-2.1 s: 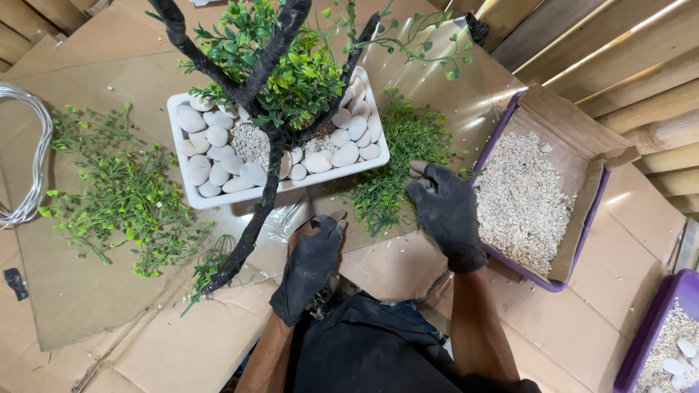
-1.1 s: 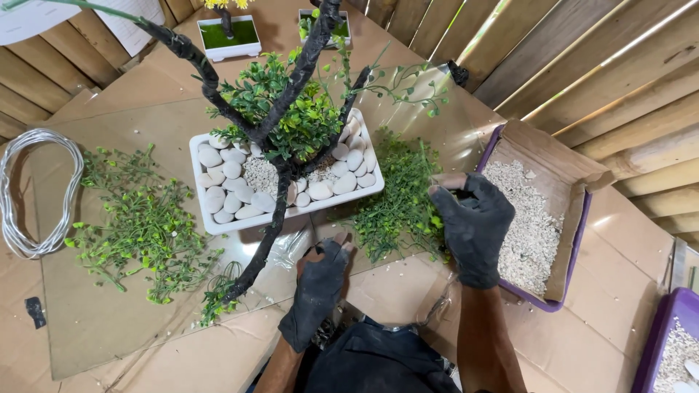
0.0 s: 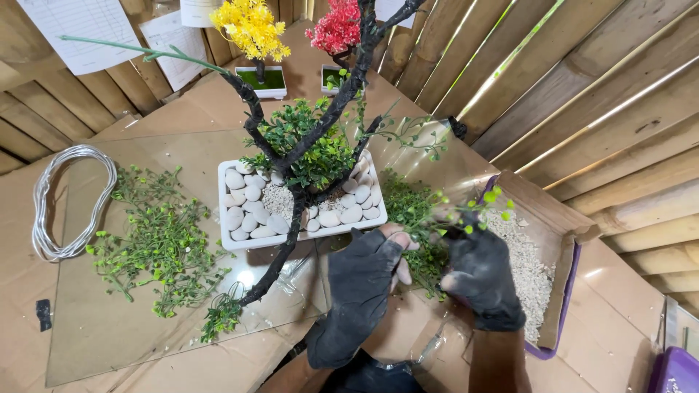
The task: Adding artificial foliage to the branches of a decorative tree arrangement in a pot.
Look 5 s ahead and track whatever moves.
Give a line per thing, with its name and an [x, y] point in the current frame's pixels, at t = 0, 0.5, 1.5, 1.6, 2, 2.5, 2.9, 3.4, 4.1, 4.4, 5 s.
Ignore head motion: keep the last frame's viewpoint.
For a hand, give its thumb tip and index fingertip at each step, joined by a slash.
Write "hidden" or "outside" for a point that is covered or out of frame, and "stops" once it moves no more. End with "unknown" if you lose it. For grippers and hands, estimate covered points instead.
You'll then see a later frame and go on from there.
green artificial sprig with round leaves: [464, 213] [494, 196] [533, 39] [497, 21] [414, 31] [400, 46] [406, 49] [409, 51] stops
left hand: [399, 242]/[409, 230] [426, 239]/[426, 232] [385, 156]/[375, 128] [385, 149]/[375, 123] [383, 134]/[370, 99] [377, 140]/[365, 106] [375, 144]/[363, 108] [372, 148]/[363, 111] [381, 150]/[366, 119] [389, 145]/[371, 116] [384, 144]/[365, 118]
right hand: [445, 274]/[446, 210] [444, 222]/[439, 209] [458, 98]/[457, 103] [434, 81]/[437, 93] [388, 88]/[427, 94] [380, 101]/[396, 109] [381, 99]/[394, 109] [385, 99]/[401, 107] [385, 108]/[400, 115] [385, 108]/[400, 114] [382, 111]/[393, 121]

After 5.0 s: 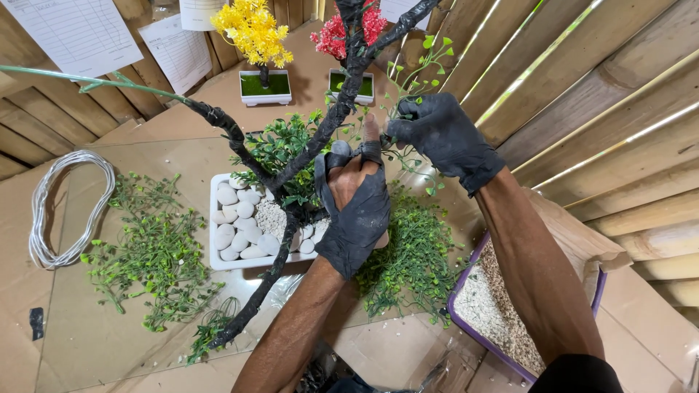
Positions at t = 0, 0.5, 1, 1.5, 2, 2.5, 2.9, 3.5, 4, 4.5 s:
green artificial sprig with round leaves: [422, 68] [424, 70] [419, 72] [405, 99] [405, 99] [385, 106] [392, 110] stops
left hand: [387, 164]/[367, 135] [382, 157]/[365, 130] [387, 162]/[380, 138] [405, 202]/[398, 187] [381, 296]/[378, 270] [359, 309]/[357, 283] [353, 312]/[352, 291] [313, 304]/[315, 289] stops
right hand: [387, 127]/[399, 138] [385, 125]/[399, 138] [390, 127]/[397, 137] [452, 124]/[443, 111] [482, 115]/[444, 118] [429, 86]/[402, 103] [471, 103]/[442, 142] [442, 305]/[419, 320] [367, 323]/[371, 337] [363, 320]/[369, 333]

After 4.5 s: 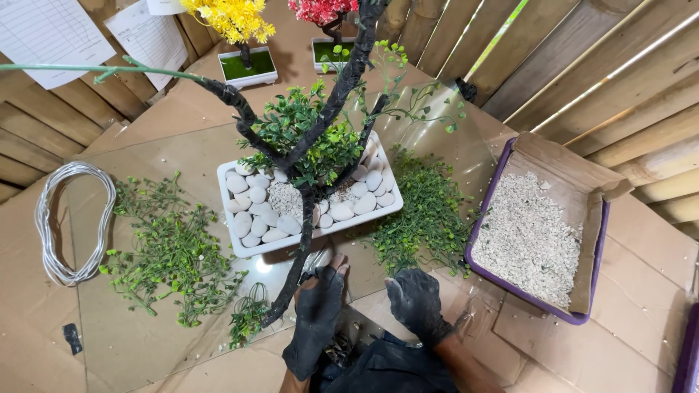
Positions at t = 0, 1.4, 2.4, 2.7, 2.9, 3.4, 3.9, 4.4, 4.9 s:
green artificial sprig with lime tips: hidden hidden hidden hidden hidden hidden [488, 185] [503, 197] [464, 248]
thin green artificial sprig: hidden hidden hidden hidden hidden hidden [508, 181] [527, 179] [487, 218]
left hand: [340, 274]/[339, 257] [338, 275]/[332, 257] [340, 272]/[336, 256] [361, 273]/[367, 255] [438, 273]/[437, 248] [439, 258]/[431, 234] [450, 246]/[445, 219] [453, 254]/[448, 229] [447, 231]/[426, 215]
right hand: [390, 280]/[397, 292] [401, 280]/[406, 296] [464, 162]/[466, 166] [475, 170]/[477, 174] [449, 184]/[463, 162] [446, 216]/[433, 207] [530, 172]/[529, 167] [535, 171]/[532, 161] [490, 199]/[489, 191]

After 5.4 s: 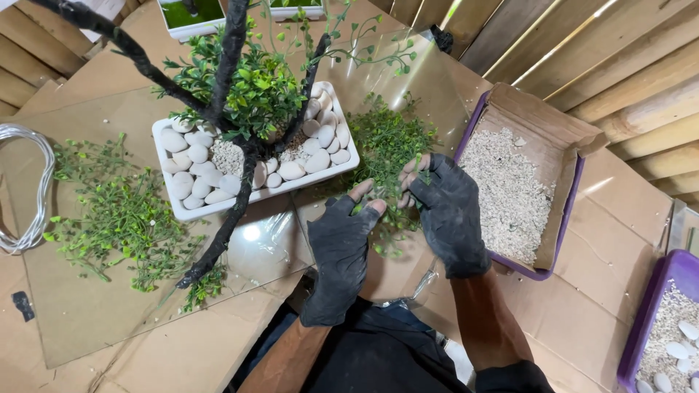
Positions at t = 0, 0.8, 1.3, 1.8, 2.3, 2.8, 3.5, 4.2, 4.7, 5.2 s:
green artificial sprig with lime tips: [391, 218] [321, 226] [281, 256] [273, 251] [270, 257] [270, 257] [270, 257] [270, 257] [225, 257] [213, 262]
thin green artificial sprig: [408, 188] [364, 209] [351, 236] [298, 225] stops
left hand: [384, 199]/[368, 182] [303, 229]/[297, 227] [256, 237]/[253, 236] [242, 241]/[230, 231] [211, 268]/[184, 258] [226, 273]/[206, 260] [191, 256]/[181, 257] [207, 272]/[191, 270] [245, 268]/[225, 257] [228, 276]/[216, 273]
right hand: [406, 176]/[406, 168] [383, 199]/[383, 195] [356, 225]/[348, 212] [284, 220]/[291, 199] [313, 235]/[313, 212] [298, 247]/[297, 232] [299, 253]/[299, 243] [267, 260]/[268, 243] [231, 269]/[226, 243] [239, 271]/[234, 257]

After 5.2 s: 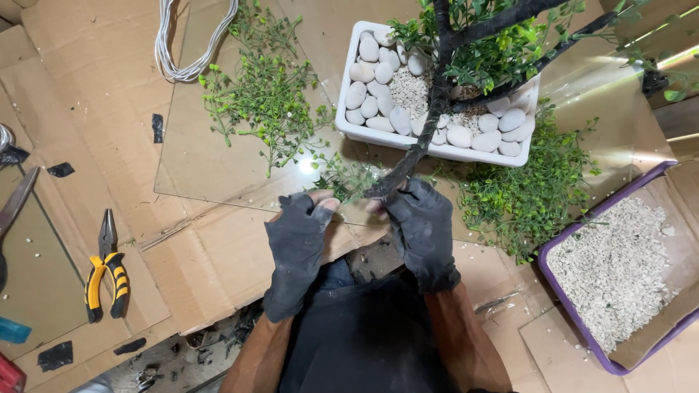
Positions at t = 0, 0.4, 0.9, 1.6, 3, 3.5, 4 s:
green artificial sprig with lime tips: [352, 183] [374, 213] [396, 224] [459, 237] [465, 227] [470, 228] [465, 234]
left hand: [334, 201]/[323, 192] [338, 233]/[346, 220] [358, 229]/[357, 225] [387, 235]/[385, 217] [416, 241]/[417, 247] [413, 245]/[417, 250] [404, 249]/[415, 249]
right hand: [371, 205]/[370, 189] [376, 237]/[374, 234] [411, 266]/[400, 247] [450, 284]/[413, 266] [440, 247]/[459, 259] [444, 243]/[467, 262] [437, 246]/[471, 262]

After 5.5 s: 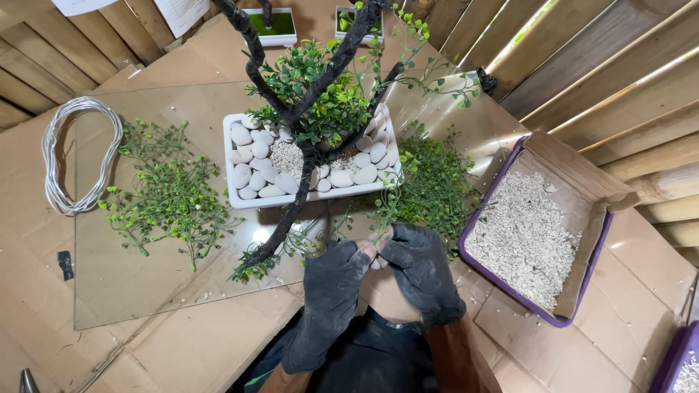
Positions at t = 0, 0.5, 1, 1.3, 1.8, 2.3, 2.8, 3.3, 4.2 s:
green artificial sprig with lime tips: [388, 210] [431, 201] [485, 209] [513, 192] [527, 159] [588, 78] [480, 68] [482, 33] [470, 29]
left hand: [367, 262]/[370, 247] [378, 236]/[377, 250] [411, 230]/[411, 210] [412, 201]/[421, 181] [398, 171]/[422, 154] [423, 132]/[421, 107] [390, 89]/[390, 63] [407, 77]/[415, 57] [405, 82]/[405, 64]
right hand: [377, 242]/[373, 252] [403, 232]/[395, 236] [437, 213]/[445, 188] [455, 189]/[459, 182] [470, 165]/[464, 164] [524, 90]/[510, 85] [449, 70]/[448, 64] [437, 46]/[435, 36] [457, 30]/[439, 42]

